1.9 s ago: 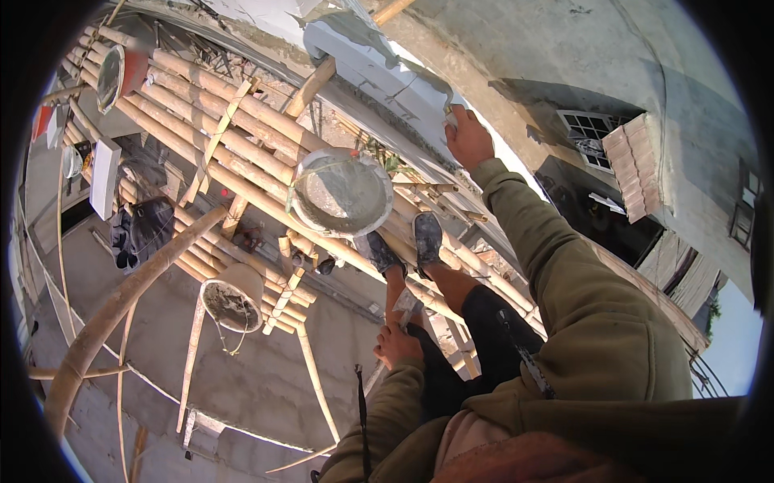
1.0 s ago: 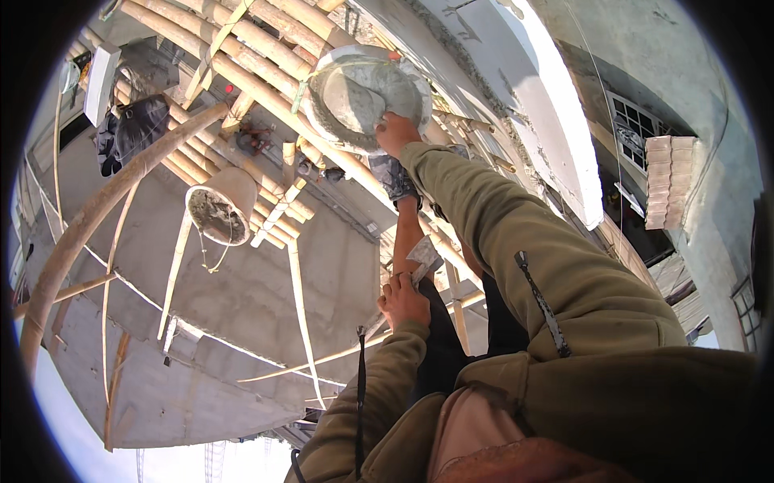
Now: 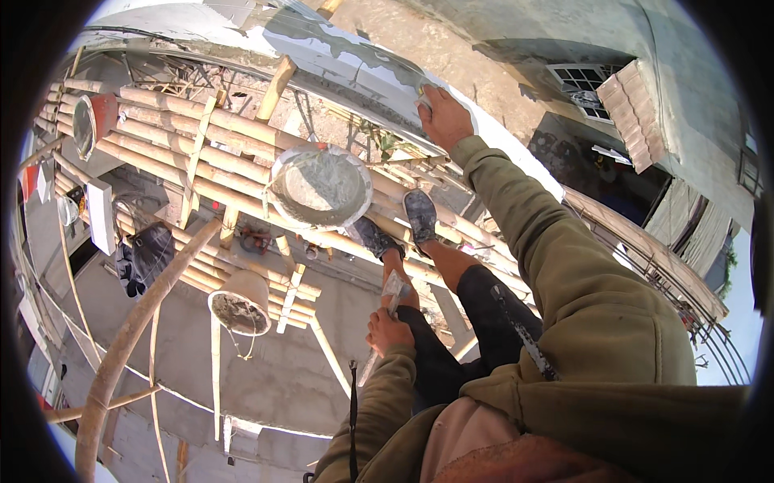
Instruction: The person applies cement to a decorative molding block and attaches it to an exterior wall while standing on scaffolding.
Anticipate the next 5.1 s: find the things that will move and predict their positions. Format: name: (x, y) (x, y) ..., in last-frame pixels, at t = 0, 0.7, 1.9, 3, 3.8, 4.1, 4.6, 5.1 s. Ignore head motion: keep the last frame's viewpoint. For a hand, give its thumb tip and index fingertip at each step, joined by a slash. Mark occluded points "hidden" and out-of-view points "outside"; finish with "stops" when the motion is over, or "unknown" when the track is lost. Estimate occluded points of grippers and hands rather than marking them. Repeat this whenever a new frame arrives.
pointed cement trowel: (415, 92) (329, 190) (397, 105) (432, 142) (317, 136) (352, 175) (335, 199) (278, 53)
wooden-handled hatchet: (391, 302) (401, 301) (381, 300) (383, 300) (393, 303) (409, 296) (395, 300) (377, 290)
left hand: (392, 318)/(386, 313) (404, 322)/(396, 317) (385, 314)/(378, 310) (387, 311)/(379, 308) (399, 318)/(391, 310) (410, 316)/(401, 311) (402, 317)/(393, 312) (381, 307)/(373, 303)
right hand: (421, 109)/(426, 93) (339, 199)/(346, 198) (405, 125)/(404, 129) (436, 155)/(426, 159) (337, 157)/(343, 144) (352, 201)/(357, 194) (358, 209)/(362, 201) (275, 73)/(278, 76)

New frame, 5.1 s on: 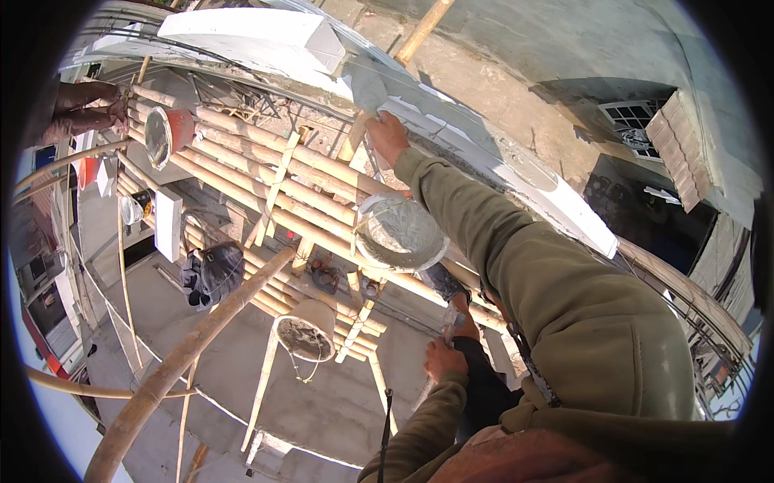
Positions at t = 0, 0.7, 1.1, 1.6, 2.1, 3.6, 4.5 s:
pointed cement trowel: (370, 101) (316, 87) (323, 69) (312, 77) (368, 214) (309, 187) (470, 405)
wooden-handled hatchet: (449, 330) (456, 337) (458, 332) (455, 333) (450, 340) (423, 337) (329, 472)
left hand: (451, 345)/(444, 341) (464, 344)/(459, 338) (461, 349)/(454, 343) (457, 349)/(451, 346) (460, 351)/(452, 343) (439, 346)/(433, 343) (356, 475)/(357, 466)
right hand: (369, 121)/(370, 124) (264, 126)/(302, 93) (289, 115)/(319, 87) (262, 102)/(294, 88) (372, 246)/(379, 232) (316, 221)/(321, 201) (510, 404)/(487, 382)

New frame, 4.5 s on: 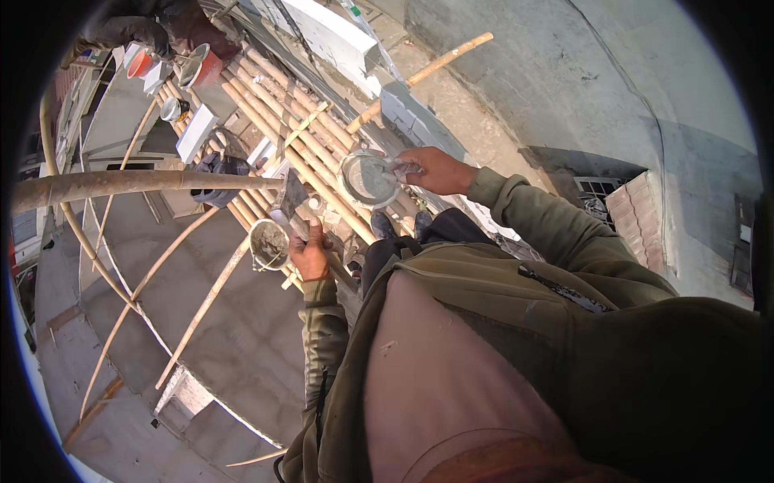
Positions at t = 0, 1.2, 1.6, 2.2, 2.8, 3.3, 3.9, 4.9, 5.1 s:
pointed cement trowel: (389, 170) hidden hidden hidden (389, 61) (279, 18) (320, 42) outside outside
wooden-handled hatchet: (296, 215) hidden hidden hidden (203, 171) (171, 145) hidden (136, 74) (129, 77)
right hand: (406, 170)/(398, 163) (599, 89)/(589, 78) unknown

